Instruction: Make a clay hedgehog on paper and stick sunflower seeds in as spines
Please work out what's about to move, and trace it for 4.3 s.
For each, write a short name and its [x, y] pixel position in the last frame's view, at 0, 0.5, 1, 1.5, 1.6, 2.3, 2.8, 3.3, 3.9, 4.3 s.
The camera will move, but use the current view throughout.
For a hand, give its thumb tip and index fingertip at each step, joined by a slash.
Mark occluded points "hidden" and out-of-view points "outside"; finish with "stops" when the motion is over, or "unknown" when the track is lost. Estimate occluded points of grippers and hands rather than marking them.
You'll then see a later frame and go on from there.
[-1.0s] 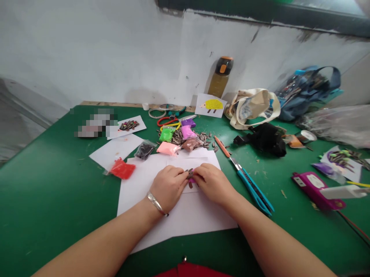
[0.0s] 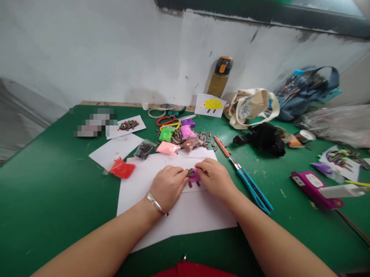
striped sunflower seed: hidden hidden hidden hidden hidden hidden [210, 145] [195, 167] [201, 163] [192, 171]
left hand: [188, 178]/[190, 175] [188, 178]/[190, 177] [185, 181]/[187, 178] [183, 176]/[187, 177] [183, 176]/[186, 177] [184, 174]/[186, 177] [185, 177]/[187, 177] [186, 180]/[188, 175] [190, 191]/[191, 170] [190, 189]/[190, 172]
right hand: [198, 169]/[194, 172] [197, 169]/[194, 173] [217, 149]/[214, 153] [219, 151]/[214, 153] [219, 151]/[215, 154] [220, 154]/[214, 155] [216, 149]/[208, 149] [201, 169]/[194, 168] [205, 165]/[198, 163] [199, 175]/[193, 177]

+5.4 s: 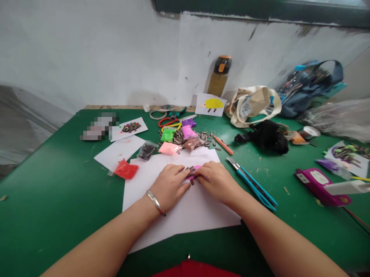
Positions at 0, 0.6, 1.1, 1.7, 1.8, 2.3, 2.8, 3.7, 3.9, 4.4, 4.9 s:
left hand: [189, 184]/[192, 172] [189, 183]/[192, 173] [190, 182]/[193, 174] [190, 183]/[194, 174] [190, 184]/[194, 174] [191, 184]/[194, 175] [190, 184]/[194, 176] [189, 176]/[190, 173] [188, 176]/[190, 172] [187, 175]/[187, 176] [189, 179]/[190, 171]
right hand: [199, 177]/[195, 178] [197, 176]/[194, 179] [195, 177]/[192, 179] [198, 176]/[196, 179] [197, 176]/[196, 179] [197, 175]/[195, 179] [203, 171]/[201, 178] [218, 155]/[212, 152] [218, 155]/[212, 152] [221, 148]/[218, 150] [211, 153]/[207, 154]

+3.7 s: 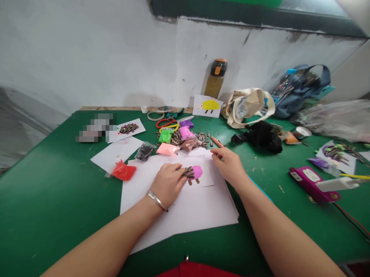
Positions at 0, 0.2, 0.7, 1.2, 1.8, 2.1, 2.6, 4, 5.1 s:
striped sunflower seed: hidden hidden hidden [205, 153] [195, 165] [193, 166] [192, 167] hidden hidden
left hand: [187, 176]/[188, 173] [186, 176]/[188, 172] [185, 175]/[185, 176] [187, 179]/[188, 171] [189, 180]/[190, 169] [189, 181]/[190, 169] [195, 181]/[193, 170] [193, 182]/[192, 167] [191, 182]/[191, 169]
right hand: [215, 155]/[209, 152] [215, 155]/[209, 153] [218, 149]/[215, 150] [208, 153]/[204, 155] [200, 162]/[195, 165] [197, 163]/[193, 166] [195, 163]/[193, 167] [214, 147]/[209, 145] [206, 156]/[201, 156]

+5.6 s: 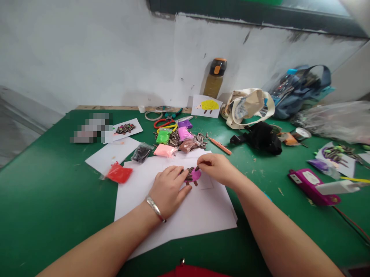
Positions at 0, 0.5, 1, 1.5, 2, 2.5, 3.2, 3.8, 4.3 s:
right hand: [202, 165]/[198, 169] [198, 168]/[194, 171] [198, 169]/[194, 174] [196, 170]/[194, 176] [199, 167]/[197, 172] [199, 168]/[196, 172] [208, 160]/[203, 163] [204, 148]/[200, 150] [208, 148]/[204, 148]

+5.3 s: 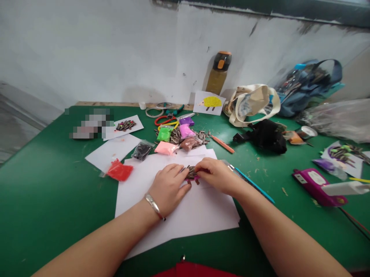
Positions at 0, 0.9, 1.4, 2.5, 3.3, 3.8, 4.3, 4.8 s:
right hand: [200, 172]/[195, 175] [199, 171]/[196, 175] [197, 173]/[197, 178] [199, 174]/[199, 178] [198, 174]/[199, 176] [199, 174]/[200, 177] [199, 166]/[189, 162] [196, 171]/[186, 168]

